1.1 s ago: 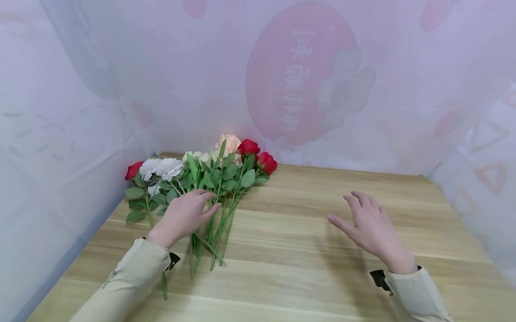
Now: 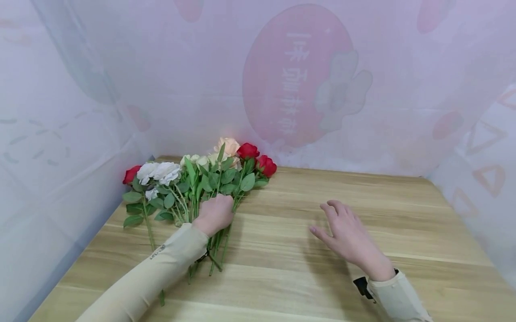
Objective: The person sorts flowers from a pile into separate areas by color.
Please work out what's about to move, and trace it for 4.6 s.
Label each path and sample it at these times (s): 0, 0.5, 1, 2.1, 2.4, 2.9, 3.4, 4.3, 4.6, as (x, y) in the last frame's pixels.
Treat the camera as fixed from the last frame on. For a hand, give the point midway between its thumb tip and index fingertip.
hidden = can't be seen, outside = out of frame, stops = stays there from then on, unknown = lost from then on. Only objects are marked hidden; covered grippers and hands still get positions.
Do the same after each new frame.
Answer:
red rose: (248, 152) (249, 149) (263, 128) (296, 121) (304, 122) (309, 120) (326, 128) (397, 128) (396, 150)
left hand: (222, 211) (224, 212) (250, 211) (287, 221) (289, 227) (291, 229) (291, 235) (255, 225) (247, 225)
right hand: (309, 216) (308, 217) (305, 215) (289, 202) (292, 203) (290, 210) (296, 215) (381, 205) (411, 214)

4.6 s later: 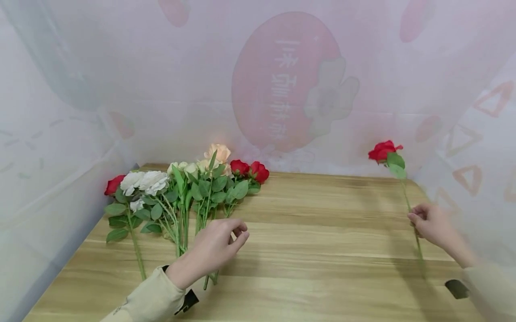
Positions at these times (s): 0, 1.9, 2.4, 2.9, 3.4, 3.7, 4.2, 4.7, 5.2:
red rose: (385, 153) hidden hidden (413, 181) stops
left hand: (241, 233) (222, 244) (221, 245) (217, 237) (218, 225) (220, 223) (218, 222) (220, 224) (220, 226)

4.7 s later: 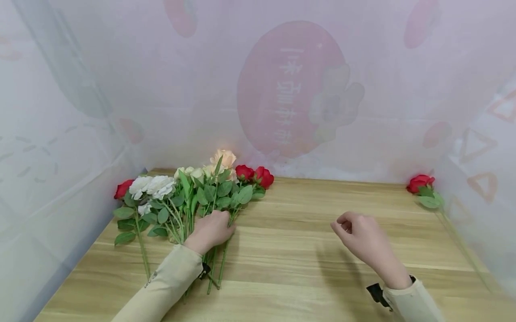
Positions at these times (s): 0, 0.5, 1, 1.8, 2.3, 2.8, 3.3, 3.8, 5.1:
red rose: (264, 178) (264, 179) (269, 184) (276, 170) (287, 145) (304, 132) (294, 129) (304, 136) (307, 151)
left hand: (225, 228) (224, 230) (226, 232) (228, 225) (245, 216) (264, 222) (274, 234) (279, 242) (282, 261)
right hand: (327, 224) (322, 226) (321, 228) (320, 228) (317, 229) (302, 231) (290, 232) (278, 231) (279, 235)

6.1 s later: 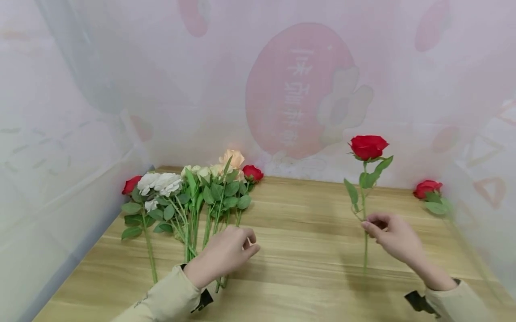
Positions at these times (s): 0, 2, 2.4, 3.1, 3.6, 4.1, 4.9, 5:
red rose: (368, 149) (411, 188) stops
left hand: (251, 247) (227, 242) (227, 242) (226, 241) (224, 242) (225, 239) (233, 230) (232, 229)
right hand: (353, 224) (442, 222) (442, 219) (386, 214) (346, 219) (328, 230) (324, 234) (324, 235)

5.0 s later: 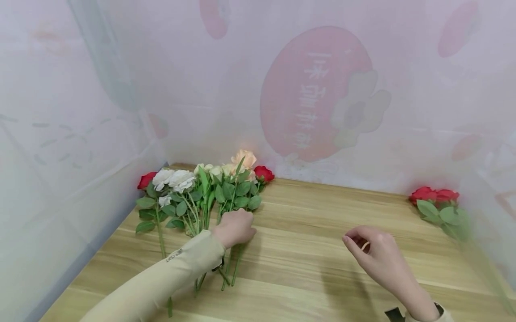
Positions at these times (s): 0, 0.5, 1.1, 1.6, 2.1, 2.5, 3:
red rose: (264, 174) (264, 175) (276, 174) (279, 143) (294, 134) (297, 139) (318, 143)
left hand: (242, 228) (243, 230) (258, 233) (279, 234) (294, 241) (300, 245) (301, 254)
right hand: (335, 239) (332, 243) (327, 247) (324, 239) (314, 227) (300, 225) (297, 232)

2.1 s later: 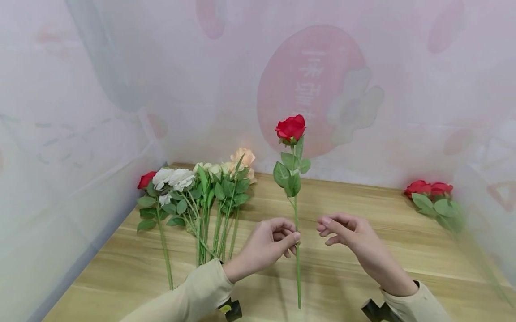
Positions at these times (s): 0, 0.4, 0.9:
red rose: (291, 131) (294, 135) (314, 138)
left hand: (293, 235) (299, 238) (300, 246)
right hand: (312, 220) (298, 218) (295, 225)

